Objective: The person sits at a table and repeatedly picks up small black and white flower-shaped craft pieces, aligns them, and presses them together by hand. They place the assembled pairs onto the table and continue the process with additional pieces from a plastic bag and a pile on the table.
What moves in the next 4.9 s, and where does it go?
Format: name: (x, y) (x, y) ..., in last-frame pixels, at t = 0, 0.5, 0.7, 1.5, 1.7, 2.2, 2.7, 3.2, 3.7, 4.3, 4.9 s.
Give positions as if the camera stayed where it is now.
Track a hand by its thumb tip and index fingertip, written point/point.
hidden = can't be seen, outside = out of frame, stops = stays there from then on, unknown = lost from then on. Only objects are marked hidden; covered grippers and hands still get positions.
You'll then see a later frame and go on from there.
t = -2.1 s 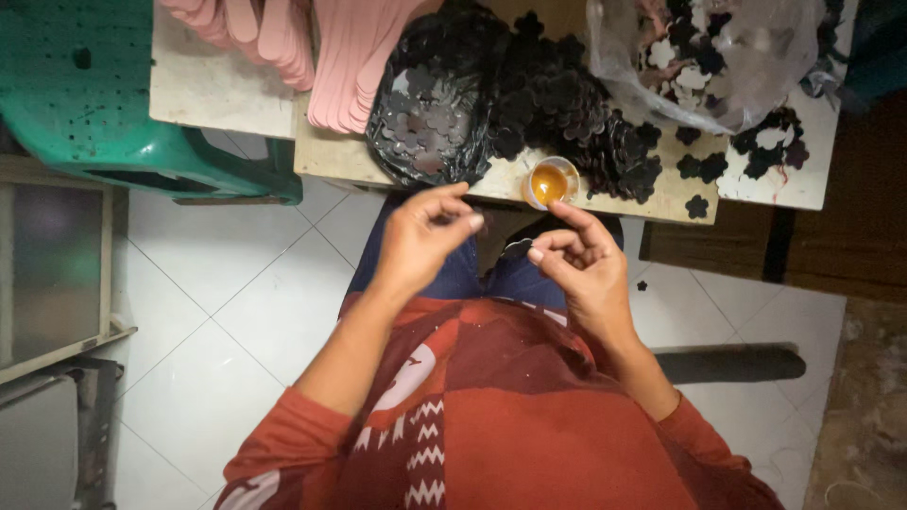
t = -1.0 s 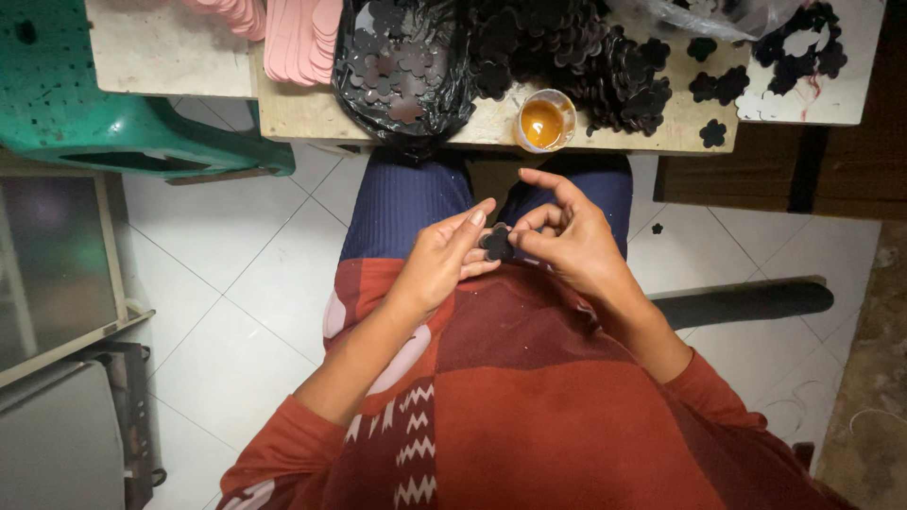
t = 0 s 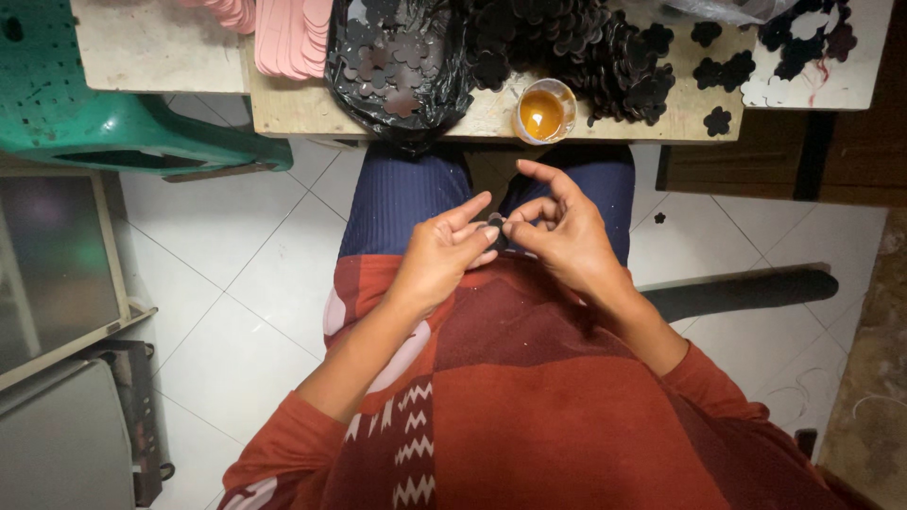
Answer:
black flower cutout with white back: (497, 234) (494, 220) (496, 219) (499, 215) (498, 216) (495, 221) (509, 229) (522, 200) (537, 187) (539, 193) (652, 118)
glossy dark brown flower cutout: (496, 227) (491, 213) (493, 213) (497, 210) (497, 210) (496, 216) (507, 207) (519, 199) (534, 187) (536, 191) hidden
left hand: (490, 229)/(487, 195) (487, 217)/(484, 181) (487, 220)/(474, 177) (492, 229)/(474, 176) (492, 227)/(474, 177) (489, 228)/(474, 177) (499, 235)/(484, 175) (501, 190)/(475, 125) (500, 165)/(479, 125) (527, 198)/(506, 144) (491, 191)/(485, 161)
right hand: (510, 227)/(521, 166) (507, 226)/(520, 170) (508, 228)/(519, 171) (513, 222)/(524, 168) (512, 223)/(523, 167) (521, 206)/(523, 164) (522, 210)/(525, 167) (549, 201)/(554, 156) (564, 192)/(573, 149) (565, 194)/(577, 149) (666, 122)/(698, 96)

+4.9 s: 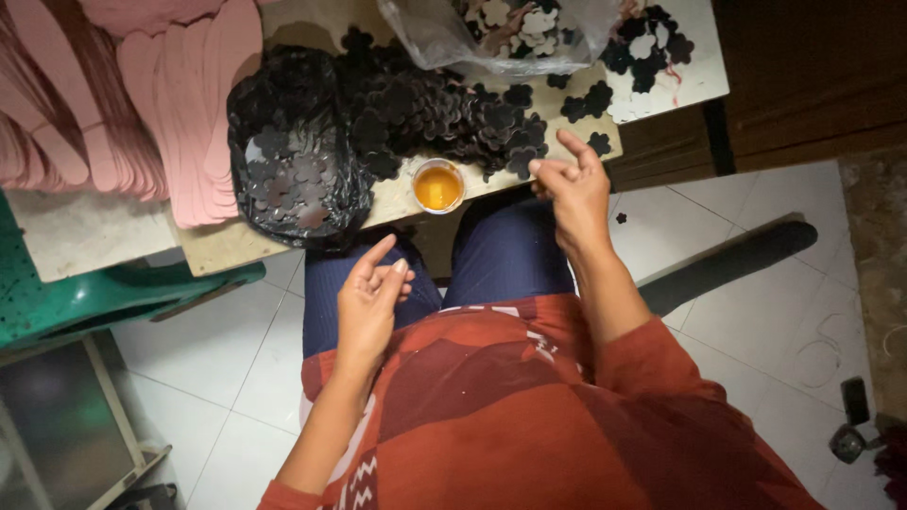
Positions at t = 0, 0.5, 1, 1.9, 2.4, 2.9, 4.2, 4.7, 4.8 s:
black flower cutout with white back: (601, 93) (601, 93) (610, 91) (509, 201) (453, 262) (417, 277) (405, 266) (407, 259) (416, 258)
left hand: (402, 267)/(393, 240) (392, 269)/(396, 259) (406, 275)/(404, 255) (453, 268)/(456, 247) (441, 272)/(439, 247) (399, 278)/(399, 270) (387, 270)/(381, 246) (384, 268)/(378, 239) (389, 270)/(384, 238)
right hand: (535, 164)/(559, 132) (600, 114)/(634, 79) (602, 85)/(646, 26) (563, 187)/(600, 123) (482, 260)/(492, 203) (418, 226)/(428, 189) (432, 236)/(450, 203) (455, 272)/(463, 253) (460, 275)/(449, 261)

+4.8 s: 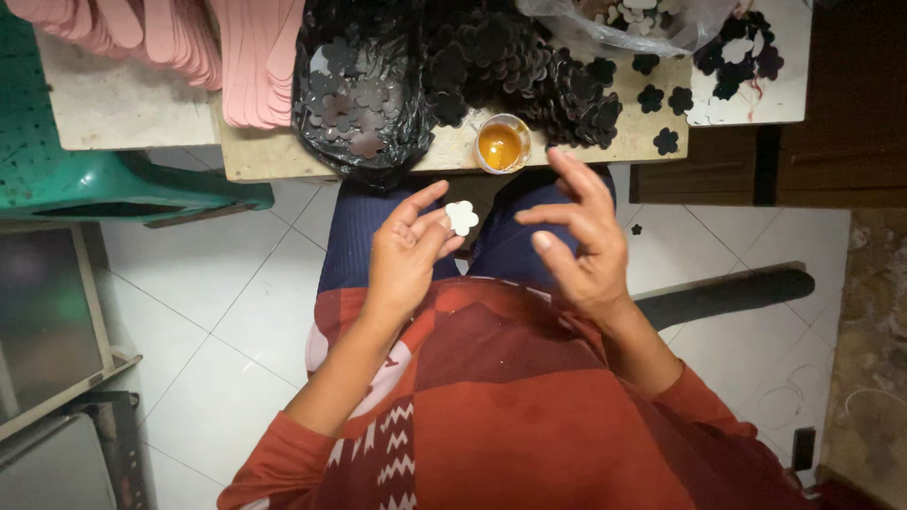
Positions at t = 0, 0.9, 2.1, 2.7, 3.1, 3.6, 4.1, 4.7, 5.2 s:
black flower cutout with white back: (461, 217) (474, 230) (481, 225) (486, 211) (482, 213) (482, 209) (468, 220) (462, 241) (457, 238)
glossy dark brown flower cutout: hidden hidden hidden hidden hidden (339, 113) (428, 200) (455, 238) (456, 234)
left hand: (445, 220)/(444, 186) (455, 229)/(452, 189) (457, 220)/(459, 192) (361, 153)/(340, 134) (362, 152)/(350, 119) (337, 115)/(324, 95) (417, 205)/(418, 167) (425, 226)/(447, 207) (428, 226)/(449, 205)
right hand: (535, 236)/(524, 219) (503, 244)/(488, 228) (498, 230)/(509, 178) (504, 220)/(511, 172) (500, 221)/(508, 174) (499, 219)/(504, 175) (490, 221)/(494, 176) (483, 239)/(489, 185) (477, 235)/(484, 184)

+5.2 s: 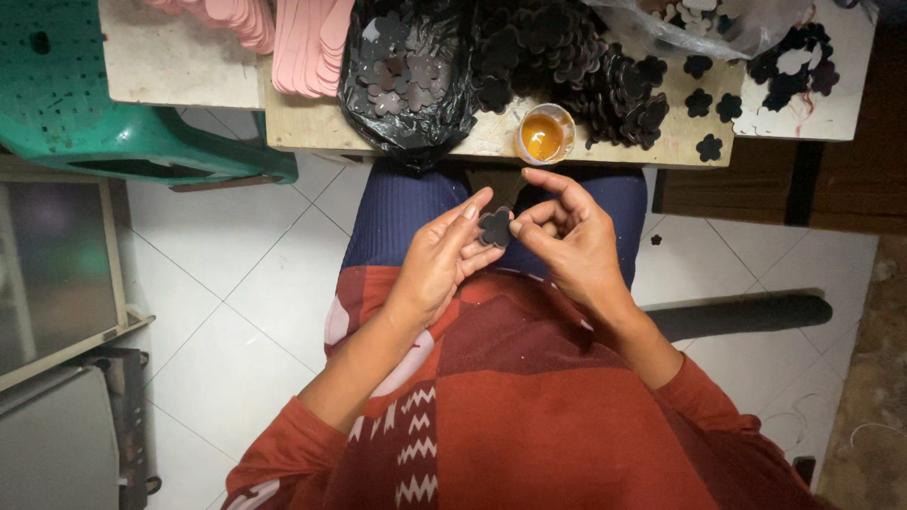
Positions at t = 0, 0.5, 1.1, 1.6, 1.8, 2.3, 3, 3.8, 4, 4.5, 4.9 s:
black flower cutout with white back: (495, 227) (497, 228) (494, 230) (495, 230) (496, 231) (497, 231) (496, 230) (498, 232) (497, 231) (506, 231) (525, 226)
left hand: (467, 212)/(488, 194) (484, 221)/(488, 194) (489, 226)/(488, 189) (489, 225)/(475, 183) (490, 225)/(476, 183) (485, 224)/(473, 182) (492, 238)/(475, 187) (490, 237)/(473, 187) (490, 230)/(475, 185) (502, 236)/(491, 191) (516, 232)/(505, 188)
right hand: (516, 225)/(528, 175) (515, 226)/(524, 174) (521, 223)/(535, 175) (511, 232)/(524, 178) (511, 232)/(524, 178) (512, 232)/(524, 179) (514, 232)/(530, 178) (514, 233)/(530, 179) (517, 230)/(530, 178) (523, 234)/(537, 180) (536, 241)/(559, 176)

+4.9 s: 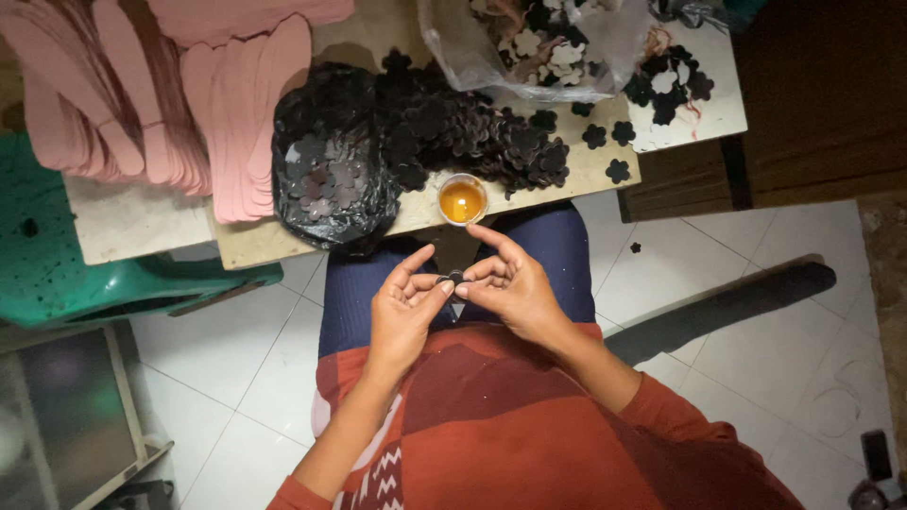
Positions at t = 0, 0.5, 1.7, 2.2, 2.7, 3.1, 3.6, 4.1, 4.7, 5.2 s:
black flower cutout with white back: (453, 279) (515, 205) hidden hidden hidden hidden hidden hidden hidden hidden
black flower cutout with white back: (622, 132) (622, 132) (624, 135) (530, 252) (482, 286) (451, 288) stops
left hand: (446, 286)/(431, 249) (442, 269)/(429, 239) (442, 283)/(439, 261) (514, 298)/(497, 251) (470, 304)/(470, 279) (429, 293)/(433, 274) (433, 299)/(413, 250) (419, 299)/(400, 251) (418, 297)/(401, 245) (419, 290)/(406, 241)
right hand: (462, 291)/(471, 228) (529, 207)/(551, 164) (625, 136)/(678, 67) (560, 249)/(580, 189) (509, 267)/(519, 219) (514, 284)/(490, 257) (480, 308)/(454, 297) (467, 313)/(432, 301) (472, 279)/(472, 251) (436, 306)/(431, 315)

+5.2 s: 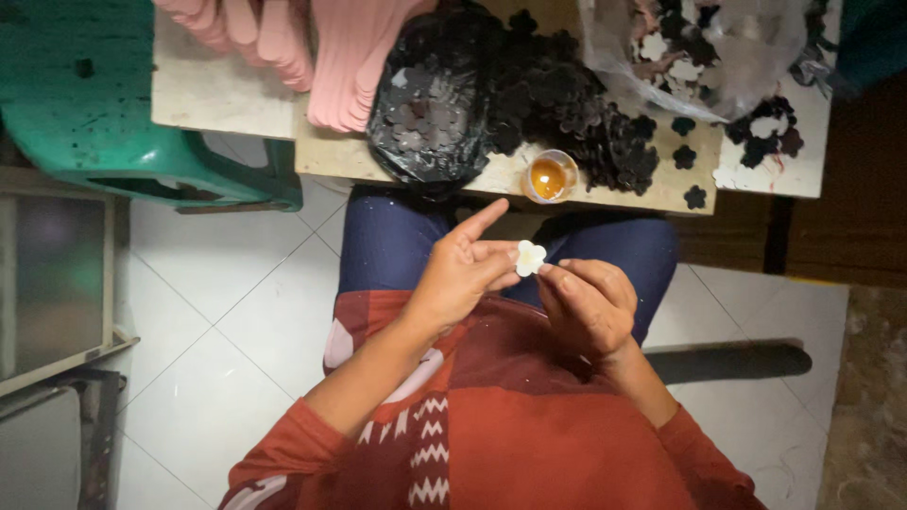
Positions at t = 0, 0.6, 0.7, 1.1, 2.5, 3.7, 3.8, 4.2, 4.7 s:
black flower cutout with white back: (530, 258) (527, 242) (527, 245) (535, 248) (527, 237) (523, 242) (524, 246) (529, 251) (532, 251)
glossy dark brown flower cutout: hidden hidden hidden hidden (412, 108) (494, 229) (500, 238) (502, 245) (512, 252)
left hand: (512, 252)/(503, 203) (406, 110)/(404, 104) (409, 103)/(405, 97) (417, 111)/(412, 94) (419, 112)/(412, 114) (485, 229)/(484, 217) (493, 232)/(493, 225) (497, 233)/(493, 233) (507, 242)/(506, 239)
right hand: (540, 270)/(559, 273) (544, 251)/(578, 211) (546, 254)/(575, 214) (551, 257)/(580, 219) (545, 247)/(573, 203) (539, 245)/(555, 190) (542, 250)/(556, 195) (551, 253)/(564, 199) (553, 253)/(569, 200)

